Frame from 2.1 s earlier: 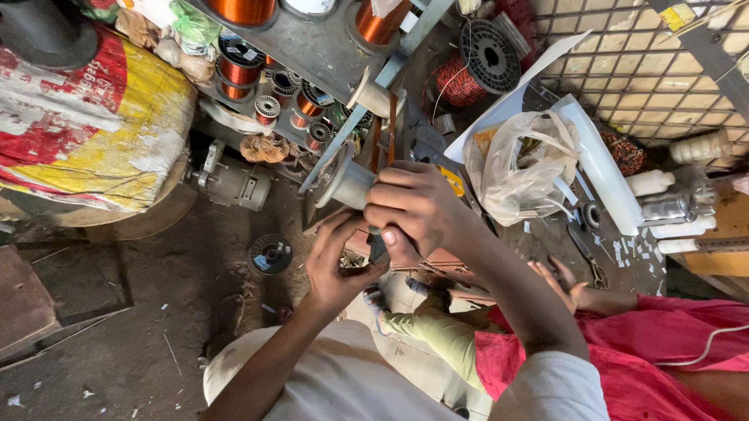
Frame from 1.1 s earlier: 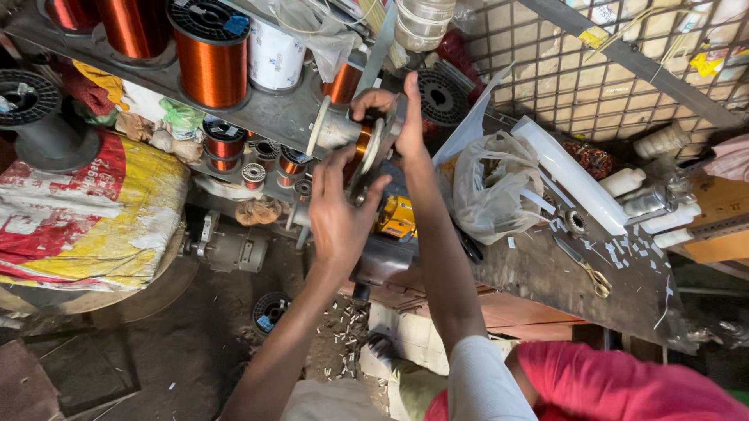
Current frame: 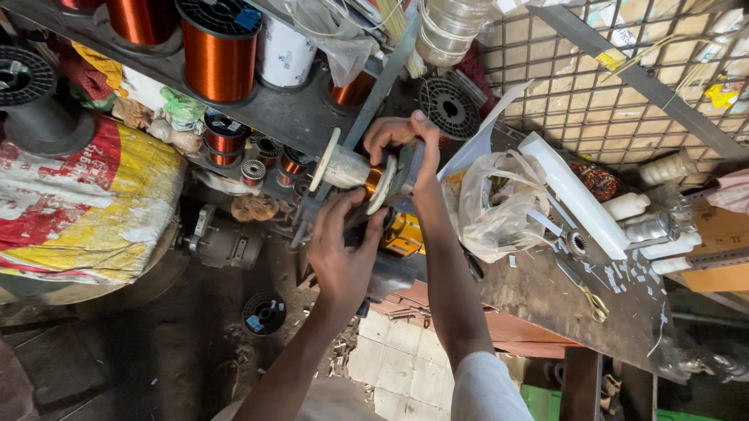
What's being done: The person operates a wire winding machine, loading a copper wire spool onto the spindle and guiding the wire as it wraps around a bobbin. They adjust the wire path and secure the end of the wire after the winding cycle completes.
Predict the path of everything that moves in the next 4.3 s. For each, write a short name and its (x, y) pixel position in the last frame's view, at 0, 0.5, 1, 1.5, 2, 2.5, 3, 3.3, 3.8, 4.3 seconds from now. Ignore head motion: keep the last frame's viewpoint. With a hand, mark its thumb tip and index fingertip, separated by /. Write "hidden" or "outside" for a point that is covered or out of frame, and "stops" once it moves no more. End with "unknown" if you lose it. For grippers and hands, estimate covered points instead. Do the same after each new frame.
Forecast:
winding arm with two bobbins and copper coil: (357, 181) (354, 177) (343, 191) (341, 201) (345, 190) (374, 184) (374, 212) (370, 210) (367, 212) (372, 220)
left hand: (379, 211)/(357, 190) (376, 212)/(359, 188) (367, 230)/(348, 202) (367, 241)/(349, 213) (368, 219)/(352, 191) (319, 209)/(333, 189) (305, 267)/(308, 248) (312, 325)/(315, 308) (307, 336)/(314, 328) (309, 327)/(313, 330)
right hand: (422, 111)/(378, 159) (417, 112)/(373, 161) (385, 143)/(363, 181) (380, 161)/(365, 195) (390, 139)/(369, 177) (471, 155)/(459, 143) (338, 293)/(356, 284) (339, 309)/(352, 293) (338, 311)/(341, 292) (386, 319)/(367, 300)

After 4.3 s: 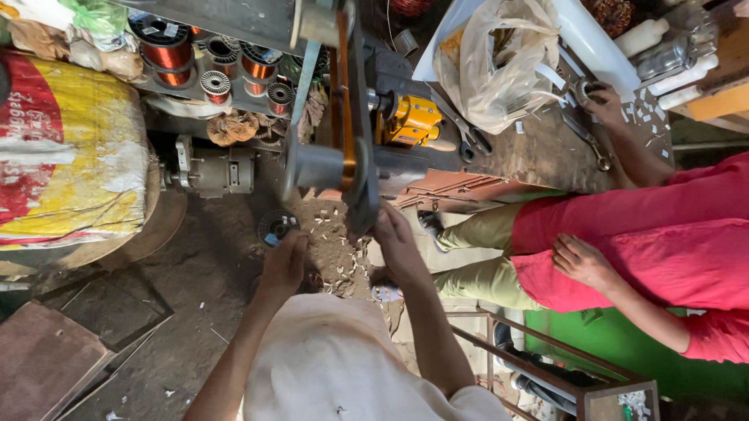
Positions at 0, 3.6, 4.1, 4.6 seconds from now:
winding arm with two bobbins and copper coil: (342, 103) (334, 72) (334, 72) (333, 85)
left hand: (303, 238)/(309, 240) (280, 232)/(283, 230) (295, 239)/(298, 239) (297, 243)/(300, 243)

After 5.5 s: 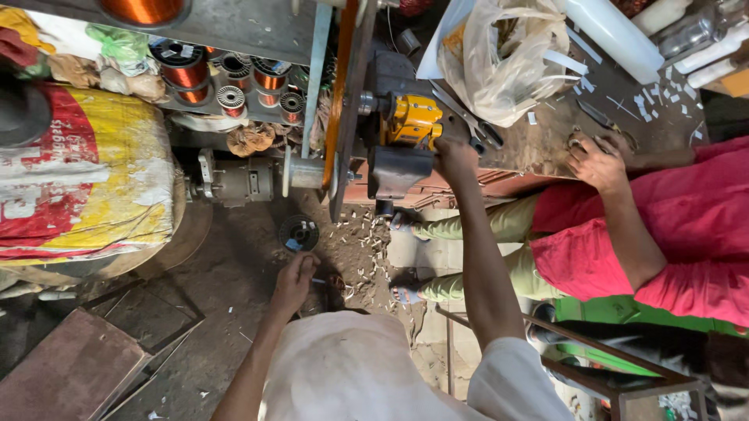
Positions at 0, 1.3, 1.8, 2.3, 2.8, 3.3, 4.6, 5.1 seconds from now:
winding arm with two bobbins and copper coil: (339, 88) (344, 95) (349, 138) (342, 105) (343, 87) (344, 126) (351, 75) (350, 121)
yellow crank with wooden handle: (438, 143) (448, 177) (472, 139) (447, 116) (445, 165) (467, 109) (442, 122) (473, 142)
left hand: (311, 258)/(315, 261) (311, 251)/(313, 250) (312, 246)/(316, 245) (308, 267)/(312, 266) (307, 277)/(310, 276) (306, 273)/(310, 273) (306, 285)/(309, 282) (309, 284)/(312, 284)
right hand: (429, 151)/(438, 149) (459, 174)/(464, 181) (496, 123)/(493, 129) (453, 111)/(453, 103) (453, 175)/(454, 172) (479, 88)/(483, 83) (437, 123)/(449, 117) (493, 127)/(486, 132)

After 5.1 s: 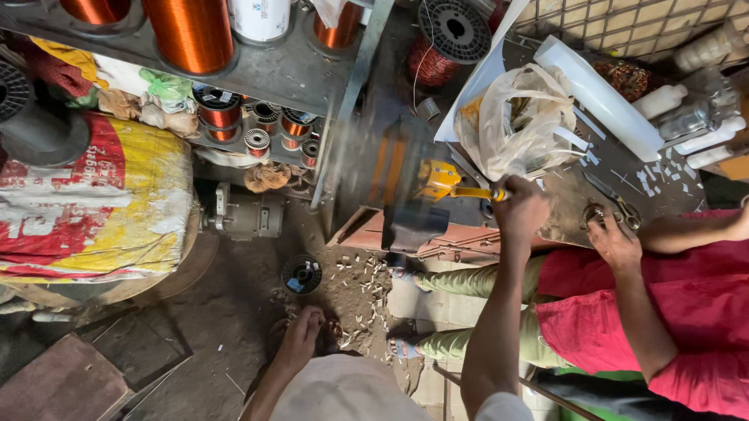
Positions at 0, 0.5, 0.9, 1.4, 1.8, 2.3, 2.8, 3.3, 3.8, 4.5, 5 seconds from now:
winding arm with two bobbins and copper coil: (377, 166) (368, 161) (371, 152) (367, 142) (369, 155) (374, 121) (369, 146) (363, 135) (368, 161) (368, 146) (370, 134)
yellow crank with wooden handle: (485, 194) (453, 179) (488, 203) (456, 169) (487, 198) (454, 169) (487, 174) (453, 187) (481, 157) (484, 202) (456, 179)
right hand: (503, 183)/(497, 187) (456, 190)/(454, 189) (500, 196)/(501, 204) (454, 179)/(456, 171) (503, 189)/(504, 195) (451, 178)/(453, 171) (501, 164)/(503, 162) (457, 210)/(453, 201) (489, 143)/(493, 137) (507, 191)/(504, 206) (452, 187)/(458, 177)

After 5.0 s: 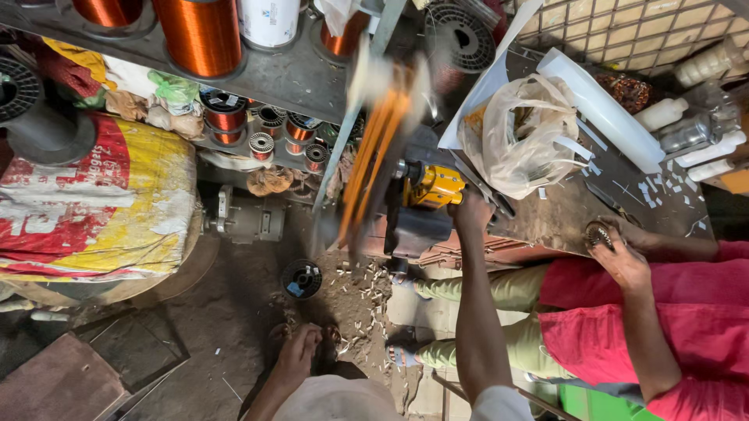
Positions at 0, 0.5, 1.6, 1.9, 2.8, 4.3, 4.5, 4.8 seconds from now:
winding arm with two bobbins and copper coil: (372, 152) (381, 177) (372, 168) (374, 152) (373, 152) (377, 154) (367, 159) (375, 156)
yellow crank with wooden handle: (456, 196) (488, 205) (484, 189) (457, 195) (460, 189) (480, 223) (485, 192) (462, 184)
left hand: (313, 335)/(318, 335) (318, 327)/(322, 329) (316, 329)/(319, 330) (314, 327)/(319, 331) (316, 325)/(319, 327) (319, 323)/(324, 324) stops
right hand: (453, 204)/(459, 195) (507, 193)/(504, 202) (500, 175)/(499, 176) (454, 194)/(462, 184) (463, 178)/(466, 169) (500, 211)/(501, 224) (503, 178)/(502, 178) (466, 179)/(467, 172)

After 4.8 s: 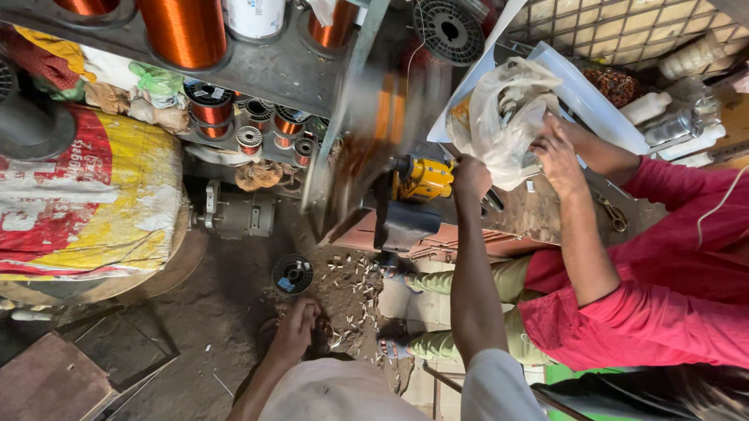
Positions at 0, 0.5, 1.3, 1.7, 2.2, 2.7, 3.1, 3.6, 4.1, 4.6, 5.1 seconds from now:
winding arm with two bobbins and copper coil: (365, 143) (355, 153) (355, 185) (361, 179) (364, 148) (362, 179) (368, 157) (357, 162) (353, 143) (357, 153) (362, 136)
yellow crank with wooden handle: (453, 171) (453, 223) (453, 175) (444, 202) (473, 215) (460, 166) (447, 189) (479, 203) (450, 176) (472, 209) (448, 183)
left hand: (312, 306)/(317, 311) (313, 308)/(317, 311) (315, 306)/(320, 308) (313, 304)/(317, 306) (314, 304)/(317, 305) (316, 306)/(319, 308) (309, 328)/(312, 326) (314, 314)/(316, 313) (311, 313)/(314, 312) stops
right hand: (457, 166)/(458, 158) (461, 226)/(465, 233) (454, 168)/(455, 162) (447, 213)/(445, 214) (498, 190)/(495, 210) (467, 157)/(470, 154) (451, 206)/(449, 202) (501, 184)/(503, 196) (444, 174)/(456, 172) (488, 201)/(489, 206) (449, 180)/(453, 177)

